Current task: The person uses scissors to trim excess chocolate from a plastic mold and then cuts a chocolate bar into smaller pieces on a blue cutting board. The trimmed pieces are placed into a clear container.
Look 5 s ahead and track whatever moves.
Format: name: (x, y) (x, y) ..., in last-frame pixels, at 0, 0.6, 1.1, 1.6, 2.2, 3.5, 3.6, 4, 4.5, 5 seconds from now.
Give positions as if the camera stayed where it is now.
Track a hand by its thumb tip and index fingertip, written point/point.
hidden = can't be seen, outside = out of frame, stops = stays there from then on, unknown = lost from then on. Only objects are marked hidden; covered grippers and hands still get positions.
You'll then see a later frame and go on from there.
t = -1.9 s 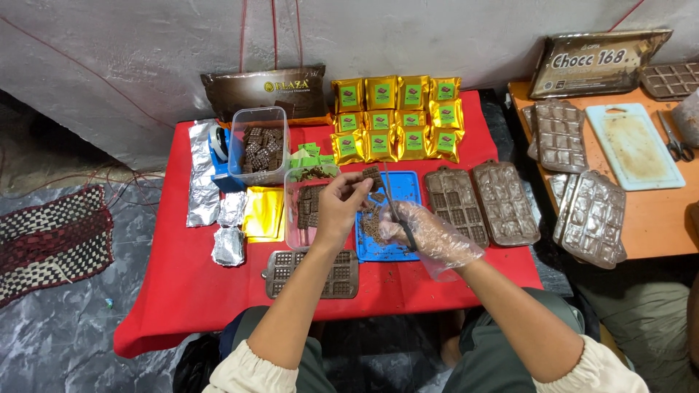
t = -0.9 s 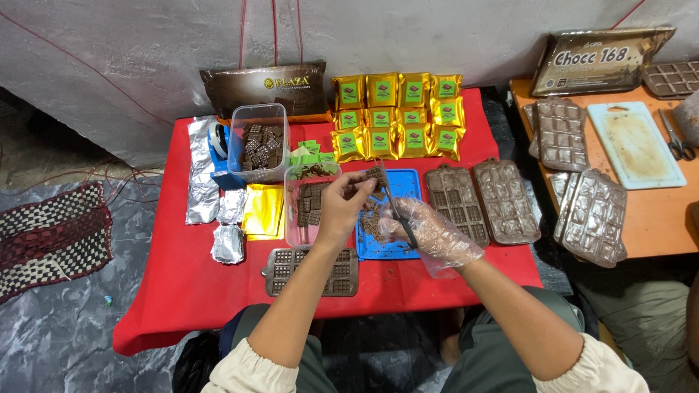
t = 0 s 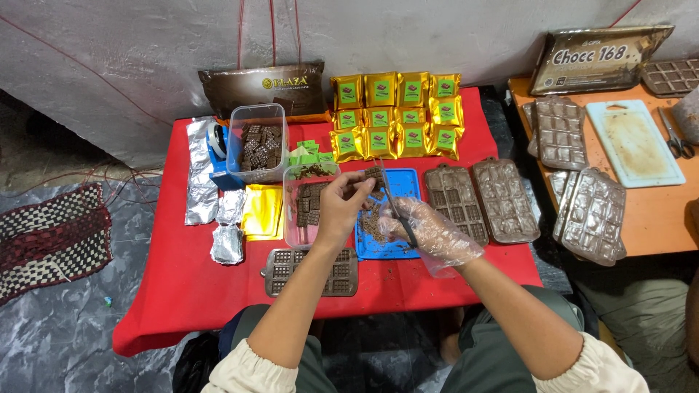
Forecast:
black-handled scissors: (395, 206) (394, 206) (394, 205) (394, 204) (394, 204) (410, 185) (402, 194) (392, 205) stops
right hand: (376, 223)/(378, 224) (373, 223)/(380, 226) (377, 222)/(388, 228) (373, 221)/(385, 226) (377, 222)/(389, 225) (391, 202)/(399, 202) (380, 211)/(386, 209) (369, 224)/(376, 228) (372, 220)/(379, 227) (373, 218)/(381, 225)

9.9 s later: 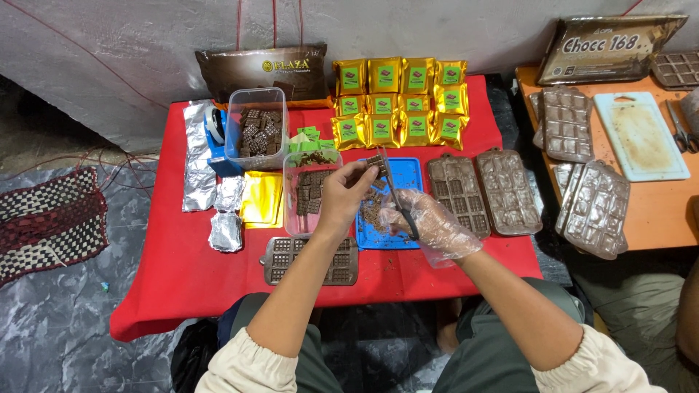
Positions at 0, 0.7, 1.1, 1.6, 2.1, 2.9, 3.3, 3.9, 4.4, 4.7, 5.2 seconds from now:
right hand: (373, 211)/(381, 221) (374, 214)/(387, 224) (377, 213)/(391, 223) (378, 214)/(391, 219) (381, 206)/(388, 210) (375, 210)/(384, 218) (374, 211)/(385, 218) (378, 211)/(389, 216) (385, 205)/(394, 210) (378, 211)/(385, 207) (377, 213)/(387, 221)

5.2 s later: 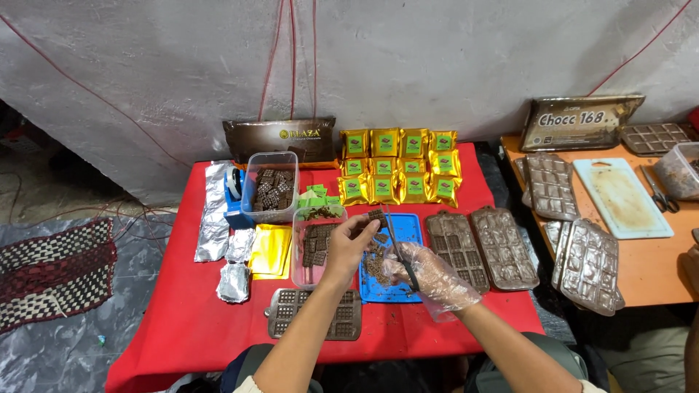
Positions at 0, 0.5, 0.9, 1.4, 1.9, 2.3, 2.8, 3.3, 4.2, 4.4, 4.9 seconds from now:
black-handled scissors: (399, 250) (395, 250) (396, 250) (397, 250) (410, 234) (404, 247) (397, 249) (397, 248) (399, 245) (399, 244) (395, 249)
right hand: (375, 265)/(384, 272) (373, 265)/(385, 273) (369, 267)/(382, 274) (377, 265)/(385, 269) (394, 249)/(403, 257) (380, 260)/(382, 264) (379, 265)/(384, 266) (380, 269)/(390, 276) (380, 262)/(394, 271) (381, 260)/(393, 268) (376, 266)/(383, 268)

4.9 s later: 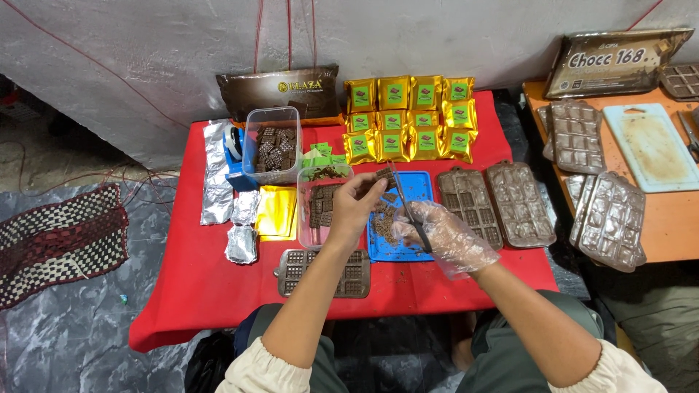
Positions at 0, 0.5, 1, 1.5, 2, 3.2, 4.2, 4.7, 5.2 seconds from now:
black-handled scissors: (407, 209) (406, 208) (405, 207) (405, 207) (408, 209) (422, 253) (428, 252) stops
left hand: (384, 181)/(382, 180) (387, 182)/(383, 180) (387, 181)/(384, 180) (386, 182)/(383, 180) (384, 181)/(381, 178) (333, 230)/(336, 222) (328, 226)/(327, 224) (347, 222)/(346, 217) (367, 220)/(355, 199)
right hand: (386, 227)/(394, 228) (384, 227)/(395, 232) (388, 230)/(401, 237) (390, 229)/(404, 236) (391, 226)/(405, 232) (428, 262)/(431, 257) (438, 249)/(443, 242) (476, 223)/(495, 219) (478, 216)/(495, 212)

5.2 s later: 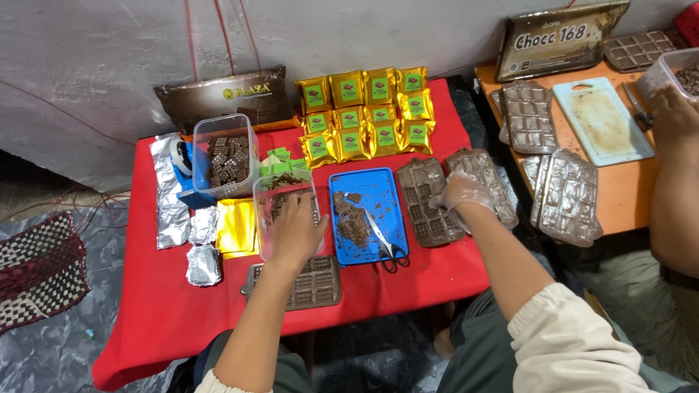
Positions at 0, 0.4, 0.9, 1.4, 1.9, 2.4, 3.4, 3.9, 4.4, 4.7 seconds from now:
brown silicone chocolate mold: (430, 202) (424, 201) (368, 212) (348, 202) (316, 185) (309, 188) (299, 185) (307, 188) (328, 196) (326, 192)
left hand: (326, 219)/(312, 199) (338, 211)/(329, 195) (331, 180)/(342, 191) (336, 188)/(334, 184) (315, 182)/(308, 182) (303, 182)/(300, 189) (300, 182)/(293, 190) (304, 186)/(297, 189) (321, 191)/(316, 191) (325, 188)/(321, 188)
right hand: (435, 202)/(452, 196) (420, 190)/(423, 180) (373, 199)/(367, 184) (351, 212)/(348, 188) (359, 194)/(363, 198) (344, 193)/(334, 203) (358, 193)/(358, 200) (336, 218)/(335, 203) (335, 226)/(338, 217) (339, 218)/(339, 210)

